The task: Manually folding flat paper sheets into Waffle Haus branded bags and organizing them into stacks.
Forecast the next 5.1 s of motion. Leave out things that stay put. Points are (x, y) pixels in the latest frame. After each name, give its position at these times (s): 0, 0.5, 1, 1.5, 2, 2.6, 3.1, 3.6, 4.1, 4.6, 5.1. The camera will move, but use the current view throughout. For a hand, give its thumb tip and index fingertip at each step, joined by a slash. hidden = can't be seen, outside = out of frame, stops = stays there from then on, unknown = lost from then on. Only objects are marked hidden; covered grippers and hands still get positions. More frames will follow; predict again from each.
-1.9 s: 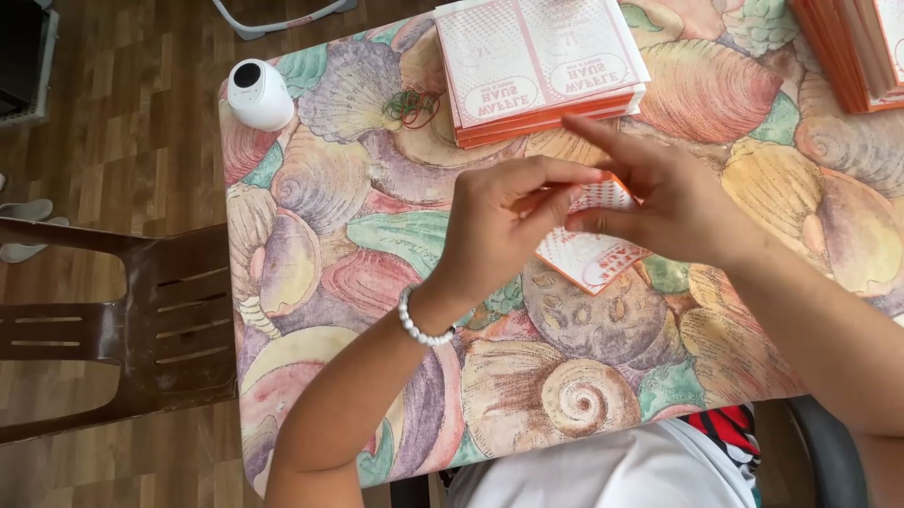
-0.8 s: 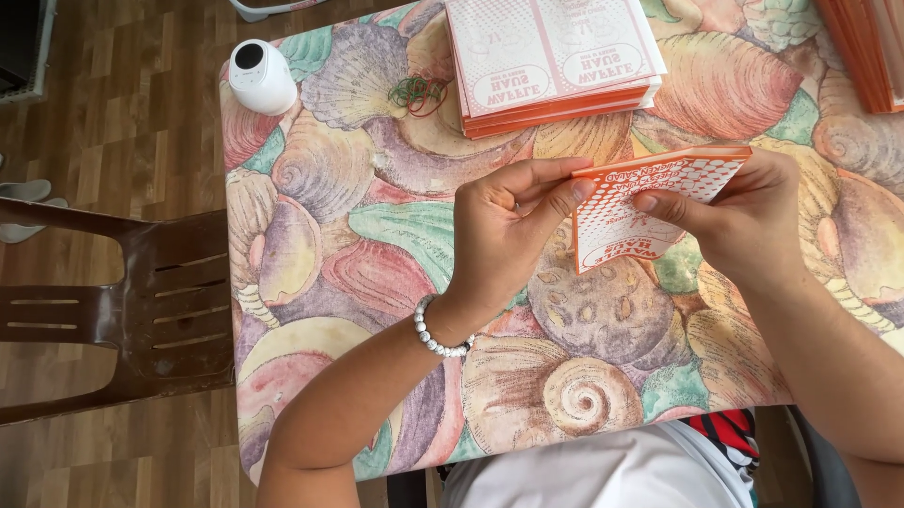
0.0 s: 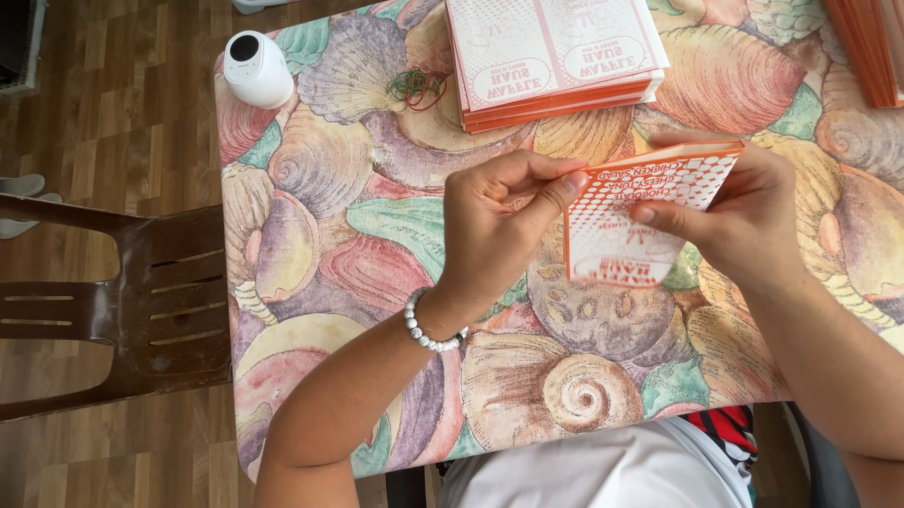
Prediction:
folded orange and white Waffle Haus bag: (643, 212) (607, 219) (593, 238) (640, 201) (628, 220) (589, 224) (597, 221) (638, 218) (643, 211) (640, 222) (647, 234)
left hand: (582, 177)/(583, 174) (593, 193)/(599, 179) (578, 179)/(578, 176) (587, 179)/(586, 163) (591, 184)/(590, 169) (571, 184)/(567, 185) (572, 181)/(568, 180) (584, 186)/(577, 183) stops
right hand: (641, 216)/(657, 153) (631, 265)/(635, 232) (666, 273)/(664, 222) (720, 176)/(737, 157) (711, 164)/(727, 164) (650, 256)/(645, 219) (660, 246)/(665, 211) (721, 195)/(732, 173) (735, 183)/(739, 174) (746, 186)/(746, 164) (743, 180)/(755, 176)

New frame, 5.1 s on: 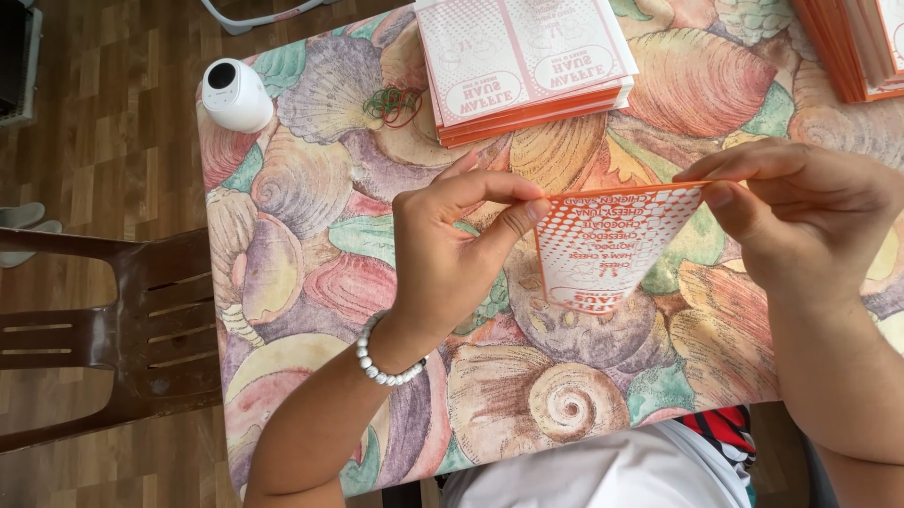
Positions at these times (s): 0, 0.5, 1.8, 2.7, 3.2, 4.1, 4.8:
folded orange and white Waffle Haus bag: (610, 244) (594, 228) (621, 219) (623, 216) stops
left hand: (546, 201)/(539, 202) (529, 192)/(524, 171) (565, 244)/(574, 200) (567, 258)/(574, 198) (564, 256)/(571, 199) (565, 257)/(577, 202) (560, 255)/(577, 204)
right hand: (703, 186)/(716, 180) (596, 143)/(611, 116) (608, 275)/(597, 263) (665, 243)/(650, 223) (649, 176)/(640, 191) (655, 245)/(633, 225) (640, 182)/(638, 170)

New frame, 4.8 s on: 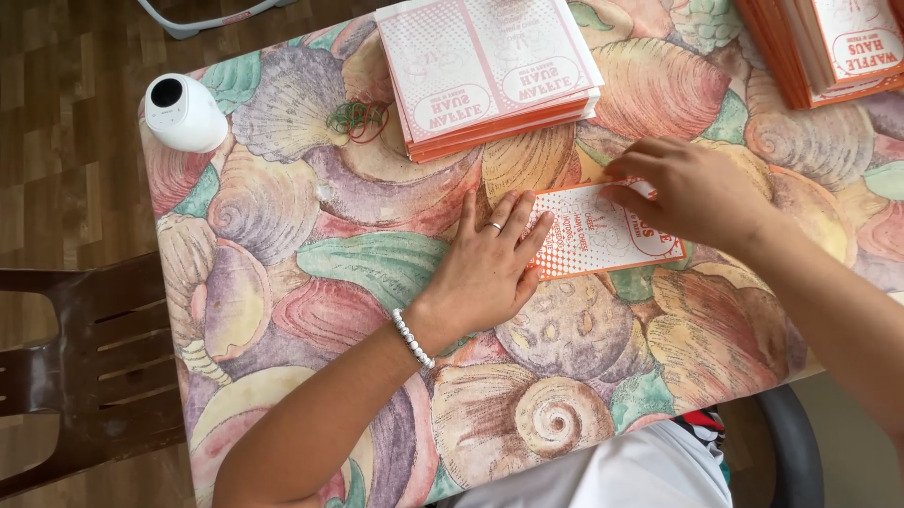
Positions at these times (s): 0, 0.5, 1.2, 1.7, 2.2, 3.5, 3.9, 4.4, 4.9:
folded orange and white Waffle Haus bag: (600, 227) (626, 183) outside outside outside outside hidden hidden hidden
left hand: (537, 269)/(551, 218) (553, 262)/(552, 192) (552, 256)/(536, 175) (552, 260)/(540, 183) (551, 261)/(540, 186) (457, 138)/(458, 122) (435, 107)/(427, 91) (431, 111)/(421, 105) (431, 111)/(415, 81)
right hand: (611, 194)/(608, 182) (658, 135)/(653, 138) (768, 19)/(801, 20) (787, 20)/(792, 4) outside (474, 135)/(463, 109) (478, 110)/(481, 105) (486, 85)/(507, 68) (476, 111)/(476, 109)

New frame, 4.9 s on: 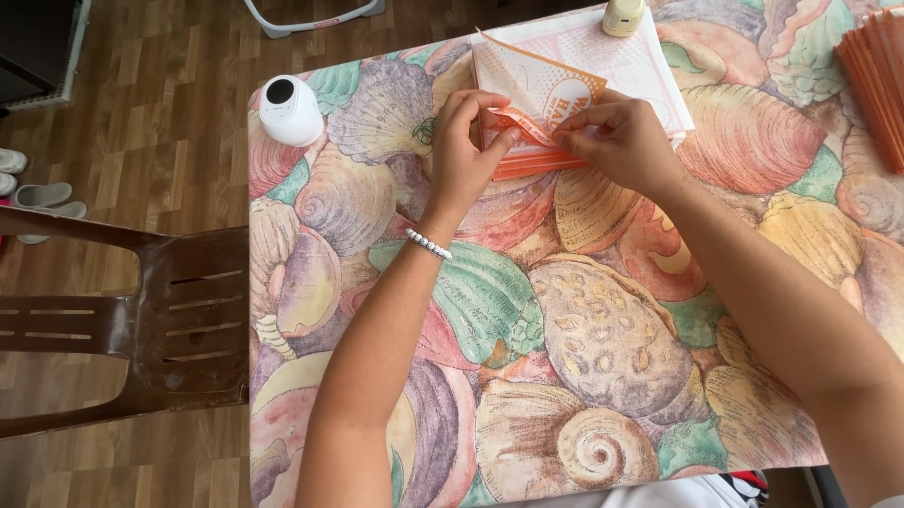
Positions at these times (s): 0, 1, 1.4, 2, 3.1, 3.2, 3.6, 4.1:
flat white Waffle Haus printed paper sheets: (582, 78) (579, 79) (577, 80) (577, 82) (567, 123) (566, 125) (560, 110) (609, 162)
small cream-colored paperweight: (623, 16) (623, 16) (623, 16) (623, 16) (604, 51) (605, 37) (637, 24) (637, 24)
left hand: (516, 131)/(507, 103) (510, 123)/(511, 119) (515, 125)/(513, 116) (537, 153)/(520, 125) (485, 100)/(462, 76) (484, 108)/(476, 88) (467, 100)/(465, 107) (502, 158)/(509, 150)
right hand: (558, 136)/(558, 133) (543, 134)/(553, 126) (546, 127)/(552, 126) (554, 117)/(567, 62) (596, 42)/(598, 27) (606, 31)/(602, 26) outside (672, 155)/(688, 132)

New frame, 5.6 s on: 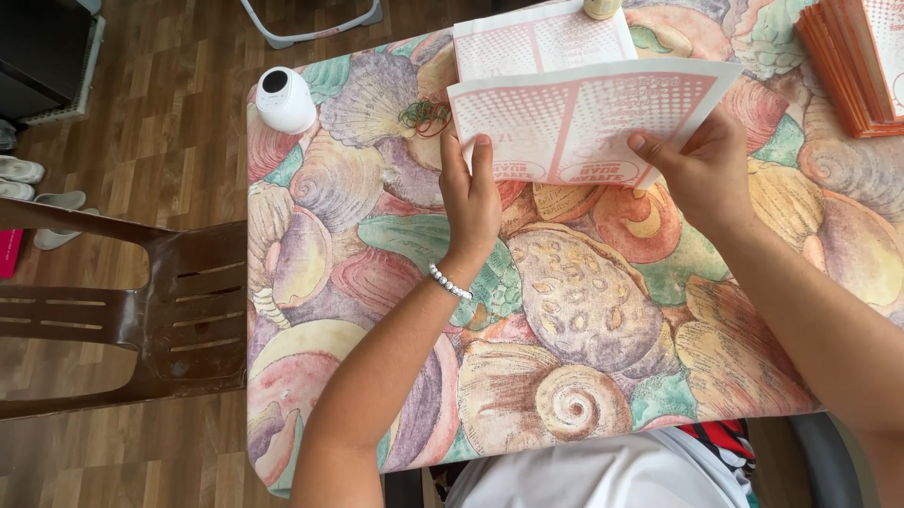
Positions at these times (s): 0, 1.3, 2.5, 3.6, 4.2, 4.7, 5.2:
flat white Waffle Haus printed paper sheets: (579, 127) (579, 122) (580, 112) (609, 270) (602, 266) stops
left hand: (479, 140)/(472, 112) (478, 143)/(485, 154) (486, 144)/(488, 134) (480, 228)/(476, 216) (501, 220)/(506, 214) (504, 213)/(511, 212) (519, 216)/(507, 226)
right hand: (634, 136)/(649, 116) (635, 140)/(637, 133) (645, 111)/(720, 32) (552, 197)/(546, 195) (552, 204)/(547, 202) (564, 206)/(566, 209) (577, 220)/(547, 213)

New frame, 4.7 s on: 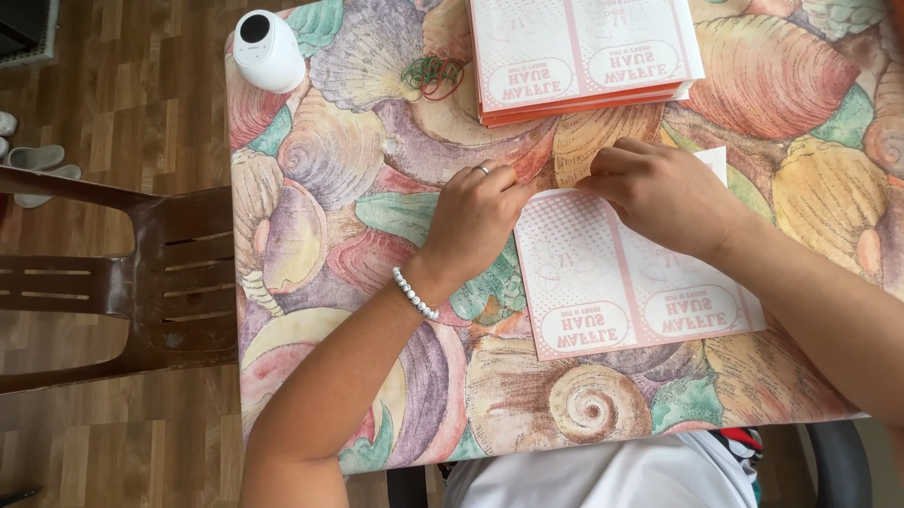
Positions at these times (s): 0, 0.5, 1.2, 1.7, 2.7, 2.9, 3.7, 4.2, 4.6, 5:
left hand: (524, 194)/(532, 193) (542, 199)/(527, 210) (529, 202)/(523, 219) (541, 219)/(559, 200) (549, 227)/(565, 191) (553, 221)/(579, 193) (574, 216)/(607, 185) (594, 227)/(597, 202) (608, 214)/(643, 183) (605, 213)/(638, 184)
right hand: (593, 188)/(595, 191) (606, 203)/(572, 194) (605, 206)/(557, 200) (593, 209)/(591, 209) (606, 198)/(616, 202) (627, 203)/(607, 192) (666, 193)/(655, 189) (675, 193)/(642, 183) (711, 185)/(663, 176) (744, 179)/(718, 185)

